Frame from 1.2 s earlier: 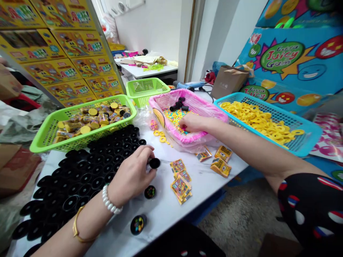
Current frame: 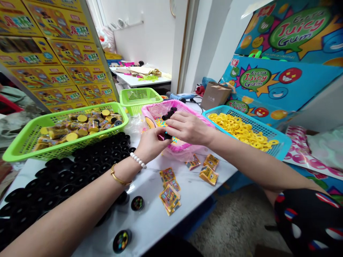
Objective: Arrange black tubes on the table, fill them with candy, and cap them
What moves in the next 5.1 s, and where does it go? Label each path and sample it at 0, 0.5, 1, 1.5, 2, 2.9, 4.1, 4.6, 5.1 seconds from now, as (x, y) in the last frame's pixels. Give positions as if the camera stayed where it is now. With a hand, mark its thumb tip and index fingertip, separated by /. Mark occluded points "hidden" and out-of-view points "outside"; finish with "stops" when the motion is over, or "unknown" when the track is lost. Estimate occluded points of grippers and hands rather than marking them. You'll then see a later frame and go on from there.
black tube: (165, 136) (153, 168) (150, 182) stops
black tube: hidden hidden hidden (136, 167) (156, 144) (151, 160) (147, 166) stops
black tube: hidden hidden hidden hidden hidden hidden (135, 158) (139, 149) (145, 146)
small pink scoop: (178, 131) (185, 132) (172, 139) (174, 136) (167, 130) (171, 131) (170, 136) (168, 131) (168, 130)
left hand: (171, 141)/(170, 139) (155, 172)/(158, 168) (150, 190)/(153, 179) (133, 170)/(137, 165) (158, 148)/(158, 144) (151, 163)/(152, 160) (134, 162)/(138, 156) (140, 154)/(142, 147) (148, 149)/(150, 143)
right hand: (172, 131)/(168, 134) (184, 134)/(185, 136) (176, 142)/(172, 140) (177, 141)/(175, 136) (170, 136)/(168, 130) (175, 133)/(170, 136) (172, 141)/(170, 137) (171, 138)/(168, 132) (171, 134)/(168, 132)

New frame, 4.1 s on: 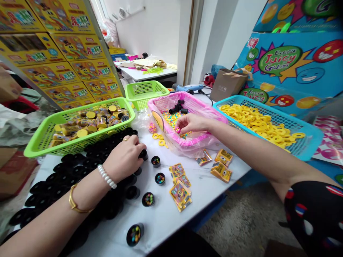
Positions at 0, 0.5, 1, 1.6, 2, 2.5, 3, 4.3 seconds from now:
black tube: (143, 153) (146, 145) (152, 141) (159, 136) (167, 136) (161, 138) (154, 146) (156, 152)
small pink scoop: (178, 130) (176, 125) (175, 123) (179, 122) (172, 128) (182, 128) (189, 128) (174, 123)
left hand: (141, 157)/(145, 151) (147, 149)/(150, 142) (156, 144)/(158, 138) (164, 140)/(163, 134) (173, 140)/(171, 136) (170, 141)/(168, 139) (154, 149)/(159, 144) (150, 138)/(153, 134)
right hand: (181, 136)/(177, 132) (179, 132)/(176, 125) (179, 128)/(175, 126) (182, 128)/(179, 124) (175, 131)/(170, 130) (167, 137)/(167, 138) (191, 128)/(189, 131) (177, 129)/(175, 124)

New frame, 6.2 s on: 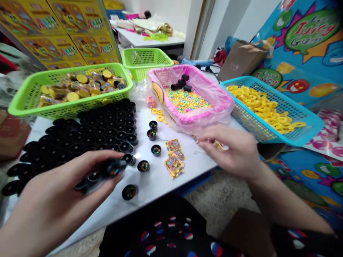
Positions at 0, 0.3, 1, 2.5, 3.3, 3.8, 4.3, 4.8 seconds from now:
black tube: hidden (100, 217) (99, 210) stops
small yellow printed label: hidden (175, 170) (170, 167) outside outside outside outside outside
right hand: (201, 143)/(196, 142) (182, 187)/(174, 178) (169, 164)/(169, 164) outside/(122, 255) (113, 253)/(120, 249) outside outside outside/(112, 251)

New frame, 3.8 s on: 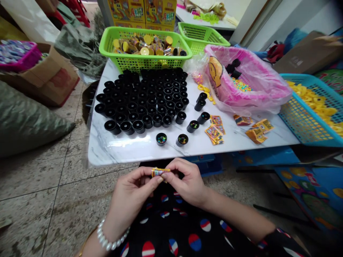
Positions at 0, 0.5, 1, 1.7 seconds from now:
small yellow printed label: (160, 172) (169, 182) (166, 181) (161, 169)
left hand: (162, 178)/(160, 176) (168, 182)/(170, 180) (163, 179)/(160, 164) (151, 175)/(147, 173)
right hand: (165, 174)/(166, 177) (177, 175)/(174, 165) (174, 180)/(171, 167) (170, 175)/(171, 169)

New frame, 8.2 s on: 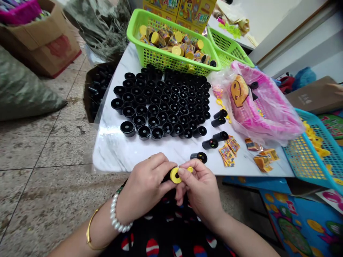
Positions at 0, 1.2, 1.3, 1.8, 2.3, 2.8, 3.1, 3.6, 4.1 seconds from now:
black tube: (170, 176) (163, 168) (164, 171) (163, 169) (162, 172) (162, 175) (163, 175) (159, 175) (173, 166)
yellow flip cap: (176, 175) (162, 161) (163, 163) (164, 165) (164, 167) (160, 169) (161, 171) (163, 171) (176, 162)
left hand: (179, 180)/(179, 171) (164, 166)/(169, 156) (164, 162)/(169, 156) (163, 160)/(169, 162) (160, 164)/(162, 156) (164, 176)/(161, 157) (162, 179)/(158, 158) (160, 176)/(162, 161) (176, 169)/(175, 156)
right hand: (180, 169)/(182, 171) (164, 159)/(166, 160) (164, 157)/(165, 161) (169, 160)/(165, 159) (164, 167)/(167, 158) (181, 163)/(170, 170) (179, 160)/(174, 166) (161, 166)/(164, 159) (219, 171)/(215, 167)

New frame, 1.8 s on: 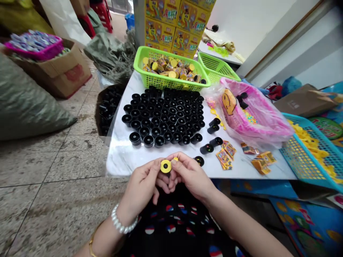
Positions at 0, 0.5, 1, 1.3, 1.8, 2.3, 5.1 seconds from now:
black tube: (199, 161) (199, 161) (199, 161) (199, 161) (199, 161) (199, 161) (191, 161)
black tube: (166, 171) (165, 175) (165, 177) (166, 177) (162, 177) (174, 169) (176, 155)
yellow flip cap: (166, 166) (166, 169) (163, 169) (163, 171) (165, 173) (176, 165) (172, 152)
left hand: (165, 163)/(171, 167) (162, 167)/(165, 161) (166, 177)/(164, 162) (165, 180)/(161, 163) (163, 178)/(165, 165) (176, 172)/(175, 161) (202, 170)/(191, 153)
right hand: (170, 163)/(167, 164) (166, 169)/(168, 163) (179, 164)/(171, 172) (178, 162)/(175, 169) (163, 169)/(167, 164) (214, 172)/(211, 169) (205, 167)/(199, 157)

